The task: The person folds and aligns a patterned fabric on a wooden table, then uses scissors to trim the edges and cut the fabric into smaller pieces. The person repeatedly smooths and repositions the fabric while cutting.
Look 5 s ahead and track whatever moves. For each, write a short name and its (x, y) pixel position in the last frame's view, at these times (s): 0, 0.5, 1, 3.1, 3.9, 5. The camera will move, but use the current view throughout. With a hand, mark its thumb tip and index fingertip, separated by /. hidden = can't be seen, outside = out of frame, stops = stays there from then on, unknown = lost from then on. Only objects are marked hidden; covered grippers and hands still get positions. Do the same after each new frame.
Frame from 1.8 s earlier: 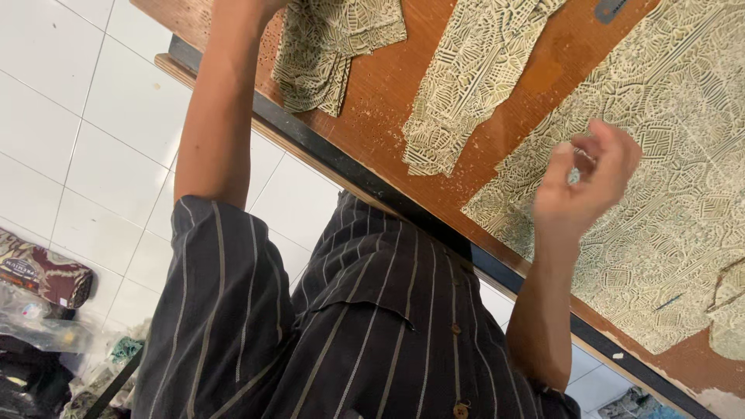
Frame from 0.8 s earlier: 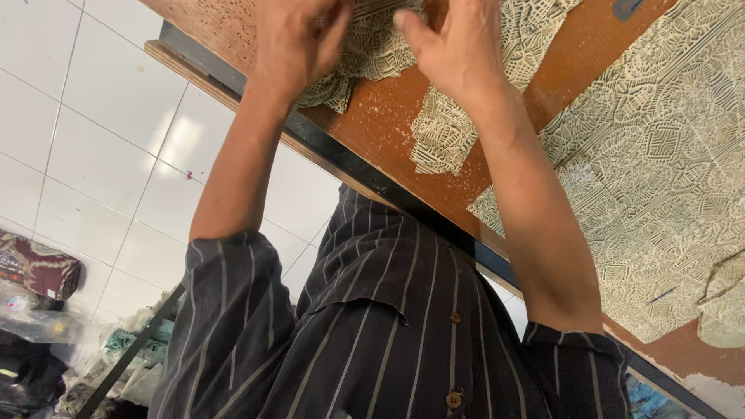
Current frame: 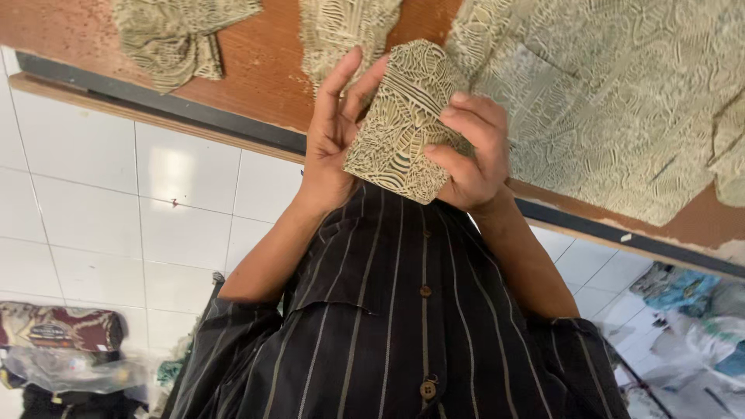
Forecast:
small patterned fabric pocket piece: (405, 122) (540, 139) (499, 155) (505, 86) stops
small patterned fabric cutout: (209, 14) (209, 14) (209, 14) outside (370, 95) (352, 166)
left hand: (383, 143)/(355, 59) (424, 189)/(433, 163) (446, 150)/(450, 143) outside (344, 119)/(341, 70) (325, 180)/(339, 153)
right hand: (396, 165)/(432, 145) (554, 129)/(553, 116) (519, 151)/(525, 149) (349, 33)/outside (414, 80)/(410, 64) outside

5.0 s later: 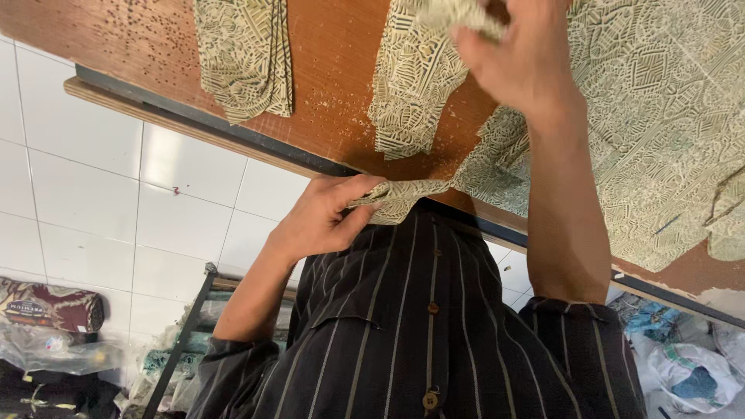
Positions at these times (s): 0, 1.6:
small patterned fabric cutout: (398, 198) (316, 141)
left hand: (370, 207)/(388, 185) (300, 147)/(288, 125)
right hand: (465, 19)/(481, 27) (568, 38)/(580, 32)

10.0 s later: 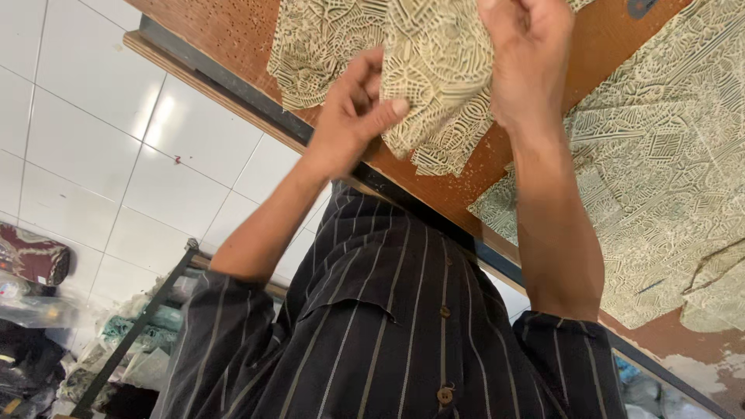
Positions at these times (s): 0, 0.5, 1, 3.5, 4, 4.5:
rounded patterned fabric piece: (433, 64) (399, 70) outside hidden hidden hidden
patterned fabric band: hidden hidden hidden hidden (575, 142) (590, 165)
left hand: (411, 108)/(406, 56) (372, 96)/(346, 45) (290, 19)/outside (437, 112)/(449, 70) (363, 57)/(405, 16) (483, 171)/(493, 153)
right hand: (489, 1)/(487, 12) (454, 35)/(458, 12) outside unknown

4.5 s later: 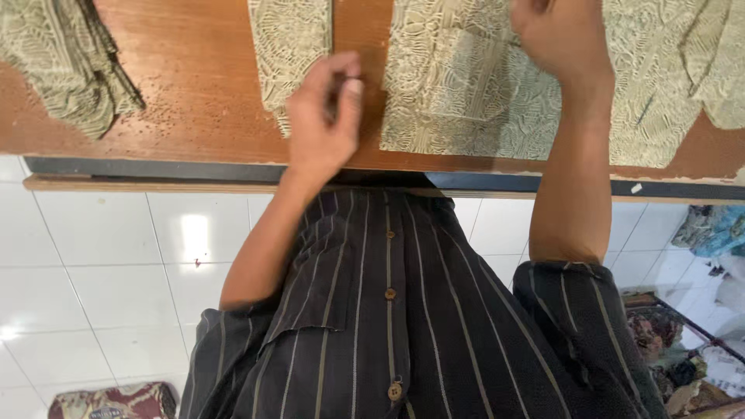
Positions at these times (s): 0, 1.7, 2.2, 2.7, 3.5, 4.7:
large curved patterned fabric panel: (717, 64) hidden (711, 89) outside outside (467, 34)
left hand: (353, 85)/(354, 64) (391, 66)/(385, 28) outside outside outside (594, 124)/(575, 124)
right hand: (508, 32)/(520, 23) (554, 155)/(569, 141) (542, 119)/(559, 114) (592, 156)/(591, 144) outside (644, 137)/(654, 124)

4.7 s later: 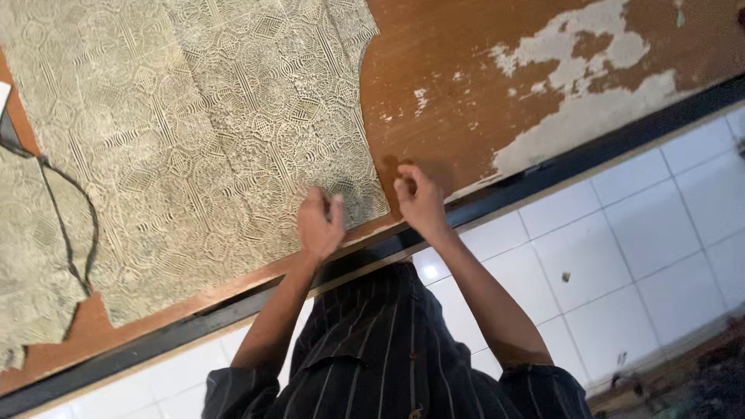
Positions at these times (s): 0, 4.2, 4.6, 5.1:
left hand: (336, 198)/(327, 205) (303, 80)/(312, 93) (522, 89)/(522, 79) (523, 92)/(508, 65)
right hand: (393, 179)/(396, 165) outside (533, 100)/(530, 95) unknown

